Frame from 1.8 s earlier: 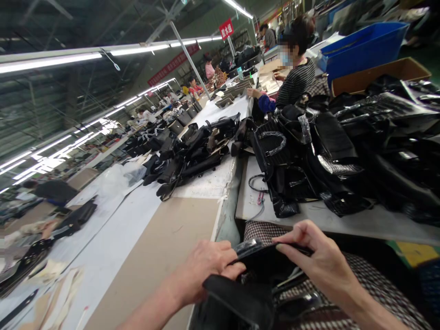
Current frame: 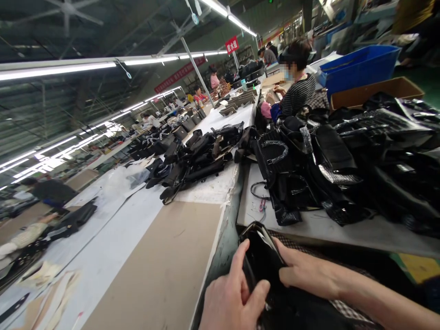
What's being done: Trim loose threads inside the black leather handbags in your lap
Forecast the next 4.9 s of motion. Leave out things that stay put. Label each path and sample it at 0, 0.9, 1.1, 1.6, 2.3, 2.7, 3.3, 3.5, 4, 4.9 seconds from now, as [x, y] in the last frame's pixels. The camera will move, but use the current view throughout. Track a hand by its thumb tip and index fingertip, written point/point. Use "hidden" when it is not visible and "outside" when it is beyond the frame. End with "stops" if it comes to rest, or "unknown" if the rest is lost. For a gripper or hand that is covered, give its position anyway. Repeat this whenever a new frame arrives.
black leather handbag: [282, 289] [269, 288] [269, 290] [269, 294] [279, 292] [279, 287] [272, 281] [271, 283] [262, 277] [262, 275]
left hand: [256, 278]/[245, 240] [260, 252]/[253, 257] [250, 243]/[257, 247] [250, 247]/[260, 251] [269, 241]/[267, 237] [270, 237]/[271, 239] [265, 232]/[262, 234] [266, 236]/[264, 239] [256, 241]/[251, 242] [251, 227]/[252, 234]
right hand: [288, 278]/[260, 247] [276, 268]/[257, 247] [279, 271]/[264, 255] [280, 271]/[259, 240] [284, 269]/[279, 260] [290, 256]/[280, 243] [287, 254]/[272, 242] [281, 259]/[267, 244] [264, 241]/[259, 245] [267, 240]/[254, 222]

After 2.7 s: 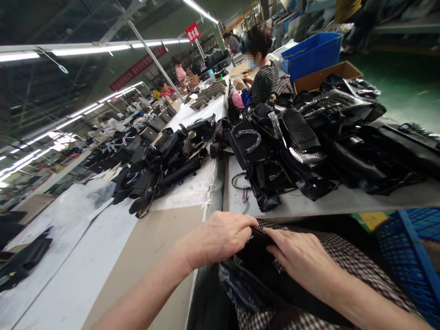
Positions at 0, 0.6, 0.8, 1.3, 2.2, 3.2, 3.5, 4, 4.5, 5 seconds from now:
black leather handbag: [265, 284] [258, 280] [256, 283] [247, 279] [247, 278] [248, 289] [251, 286] [257, 282] [247, 278] [253, 274]
left hand: [250, 234]/[252, 235] [245, 230]/[243, 232] [246, 234]/[244, 237] [236, 242]/[231, 244] [230, 228]/[230, 237] [233, 236]/[223, 229] [235, 255]/[219, 229] [229, 237]/[228, 231] [224, 235]/[226, 234] [229, 231]/[236, 229]
right hand: [273, 246]/[262, 234] [270, 246]/[254, 237] [263, 253]/[249, 241] [246, 238]/[241, 243] [249, 237]/[234, 221] [240, 258]/[230, 241] [234, 238]/[224, 231] [244, 227]/[238, 226] [242, 227]/[238, 224] [244, 223]/[238, 220]

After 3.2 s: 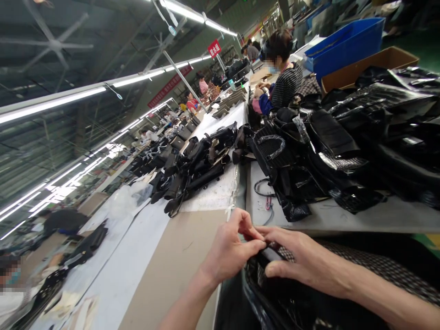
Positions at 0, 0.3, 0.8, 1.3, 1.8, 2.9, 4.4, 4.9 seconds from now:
black leather handbag: [278, 295] [281, 294] [287, 291] [276, 286] [283, 282] [273, 288] [286, 302] [283, 300]
left hand: [261, 241]/[251, 232] [263, 259]/[246, 232] [257, 241]/[255, 235] [250, 239]/[253, 238] [255, 235]/[263, 234] [253, 244]/[252, 244] [250, 252]/[256, 243] [246, 258]/[252, 252]
right hand: [268, 263]/[257, 245] [261, 242]/[250, 235] [271, 233]/[265, 231] [269, 233]/[264, 229] [271, 229]/[264, 225] [268, 231]/[266, 236] [276, 237]/[263, 229] [273, 241]/[262, 234]

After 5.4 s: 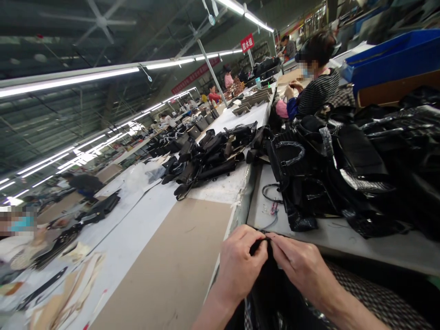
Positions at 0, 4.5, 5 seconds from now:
black leather handbag: [274, 293] hidden [279, 269]

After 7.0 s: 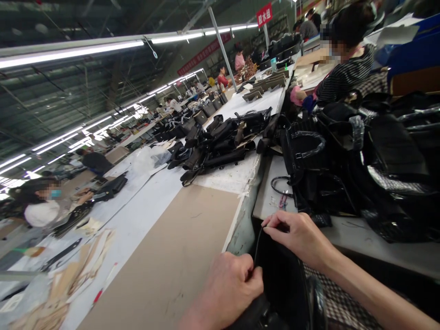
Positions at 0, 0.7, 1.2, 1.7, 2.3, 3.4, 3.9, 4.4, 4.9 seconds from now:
black leather handbag: [278, 289] [271, 297] [284, 284] [282, 280] [286, 281] [296, 295] [307, 307] [312, 305] [313, 307]
left hand: [254, 267]/[246, 291] [270, 236]/[261, 248] [274, 238]/[271, 253] [271, 238]/[269, 252] [271, 242]/[268, 255] [294, 250]/[307, 240] [325, 256]/[321, 260] [326, 247]/[321, 251] [333, 250]/[327, 253]
right hand: [268, 227]/[272, 236] [275, 229]/[277, 237] [286, 233]/[285, 240] [285, 232]/[282, 238] [282, 231]/[286, 229] [333, 317]/[316, 264] outside/[326, 267] [350, 316]/[332, 272] [355, 308]/[334, 270]

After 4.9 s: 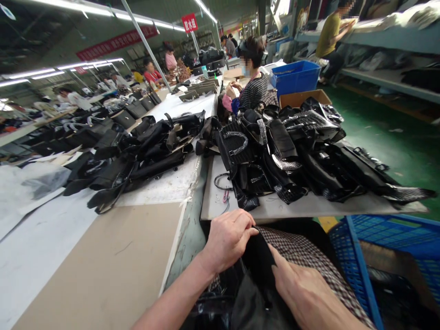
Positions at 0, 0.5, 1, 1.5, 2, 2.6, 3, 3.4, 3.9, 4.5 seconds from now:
black leather handbag: [247, 289] [250, 284] [243, 271] [246, 274] [242, 270] [237, 272] [240, 272] [241, 271] stops
left hand: [255, 229]/[252, 234] [255, 230]/[251, 237] [243, 235]/[242, 239] [244, 234]/[241, 239] [231, 243]/[230, 231] [227, 236]/[227, 235] [229, 238]/[235, 244] [228, 232]/[231, 236] [230, 237]/[239, 237] [232, 237]/[233, 239]
right hand: [274, 269]/[260, 246] [268, 250]/[257, 243] [257, 242]/[242, 233] [258, 245]/[243, 239] [243, 237]/[235, 236] [243, 236]/[232, 232] [245, 235]/[234, 229] [245, 235]/[234, 229] [246, 236]/[234, 230] [247, 235]/[237, 235]

